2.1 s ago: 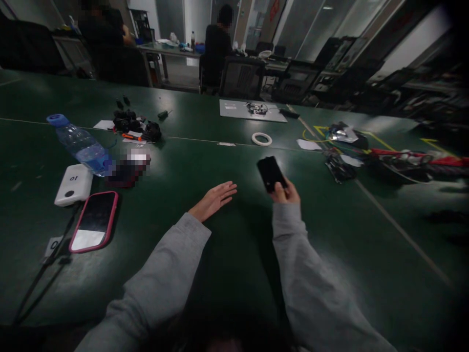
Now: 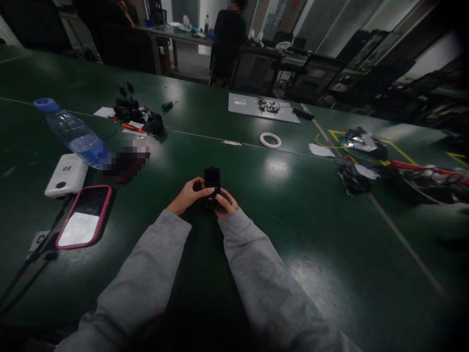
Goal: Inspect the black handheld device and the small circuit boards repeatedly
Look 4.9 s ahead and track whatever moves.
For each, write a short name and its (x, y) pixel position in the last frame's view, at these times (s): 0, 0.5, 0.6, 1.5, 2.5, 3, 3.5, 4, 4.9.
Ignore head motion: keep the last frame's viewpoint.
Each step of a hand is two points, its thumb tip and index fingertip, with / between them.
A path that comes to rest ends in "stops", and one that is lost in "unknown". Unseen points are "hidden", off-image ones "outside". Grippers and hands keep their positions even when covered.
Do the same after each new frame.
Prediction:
black handheld device casing: (212, 186) (213, 186) (213, 187) (219, 185) (217, 186) (212, 188) (215, 188) (238, 181) (223, 186)
small green circuit board with screen: hidden hidden hidden (218, 181) hidden hidden hidden (197, 179) (195, 182)
left hand: (212, 190)/(209, 185) (213, 190)/(210, 185) (213, 190)/(210, 184) (204, 171)/(216, 178) (203, 172)/(212, 174) (203, 174)/(207, 176) (203, 174)/(208, 178) (186, 171)/(195, 167) (187, 170)/(200, 171)
right hand: (218, 196)/(218, 189) (219, 195)/(218, 188) (219, 196)/(218, 188) (213, 194)/(227, 177) (219, 191)/(227, 184) (213, 196)/(224, 183) (220, 196)/(228, 184) (240, 189)/(247, 178) (222, 197)/(229, 181)

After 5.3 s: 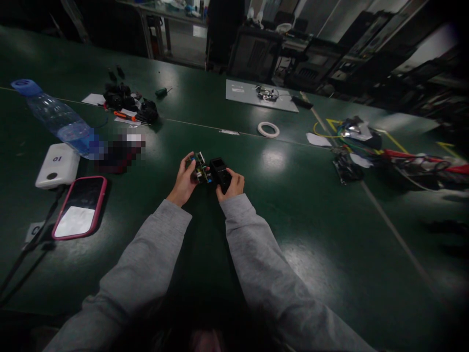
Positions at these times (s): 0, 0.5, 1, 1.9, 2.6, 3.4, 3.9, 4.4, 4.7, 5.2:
black handheld device casing: (221, 175) (224, 172) (221, 173) (210, 183) (212, 179) hidden hidden (373, 222) stops
small green circuit board with screen: (201, 168) (192, 168) (187, 166) (187, 168) (187, 167) (184, 167) (187, 170) (188, 170) (189, 166) (208, 169)
left hand: (195, 161)/(194, 153) (187, 165)/(197, 157) (184, 164)/(195, 158) (183, 164)/(191, 156) (181, 164)/(192, 156) (179, 164)/(188, 155) (181, 164)/(189, 155) (181, 164)/(190, 156) (176, 160)/(190, 155) (170, 156)/(189, 147)
right hand: (220, 187)/(228, 170) (227, 174)/(232, 172) (234, 173)/(224, 175) (213, 184)/(215, 173) (208, 188)/(219, 170) unknown

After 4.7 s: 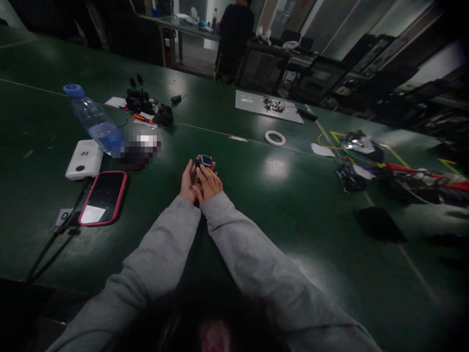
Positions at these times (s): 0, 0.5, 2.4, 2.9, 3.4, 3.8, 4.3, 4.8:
black handheld device casing: (380, 225) (380, 225) (380, 225) (380, 225) (339, 198) (248, 176) (242, 176) (237, 174)
small green circuit board with screen: (204, 166) (220, 171) hidden hidden hidden hidden hidden hidden
left hand: (192, 160)/(205, 156) (189, 156)/(206, 149) (204, 157)/(217, 154) (206, 158)/(217, 155) (209, 159)/(221, 156) (227, 174)/(227, 169) (232, 182)/(228, 172) (228, 181)/(224, 167)
right hand: (193, 187)/(195, 169) (207, 179)/(228, 163) unknown

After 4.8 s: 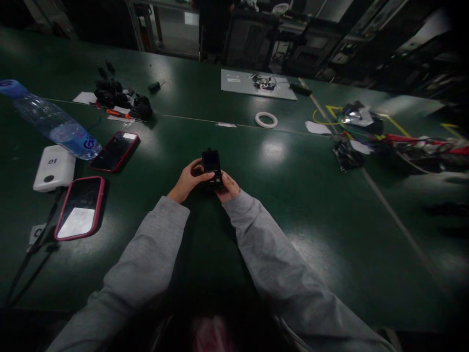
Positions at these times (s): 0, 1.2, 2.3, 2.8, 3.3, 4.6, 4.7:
black handheld device casing: (212, 169) (206, 174) (208, 172) (201, 168) (211, 171) (228, 172) (227, 171)
left hand: (211, 175)/(208, 160) (202, 159)/(214, 162) (195, 156)/(220, 162) (189, 155)/(211, 158) (195, 155)/(215, 159) (214, 157)/(230, 166) (210, 156)/(227, 165)
right hand: (222, 176)/(215, 169) (203, 184)/(210, 172) (205, 183)/(216, 169) (201, 188)/(216, 172) (208, 189)/(227, 170) (213, 188)/(235, 167) (215, 184)/(236, 165)

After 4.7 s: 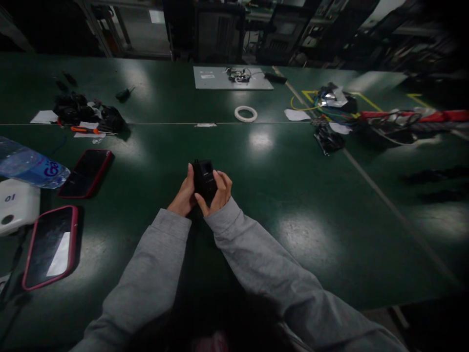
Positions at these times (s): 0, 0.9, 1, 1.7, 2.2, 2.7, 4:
black handheld device casing: (204, 182) (212, 173) (212, 174) (213, 178) (212, 177) (221, 174) hidden
left hand: (189, 164)/(210, 170) (171, 166)/(190, 159) (173, 166)/(193, 160) (175, 165)/(196, 161) (172, 165)/(192, 160) (169, 165)/(188, 161) (169, 165)/(185, 161)
right hand: (198, 194)/(215, 172) (223, 176)/(222, 163) (224, 176)/(219, 165) (224, 176)/(222, 169) (209, 186)/(218, 169) (217, 184)/(230, 166) unknown

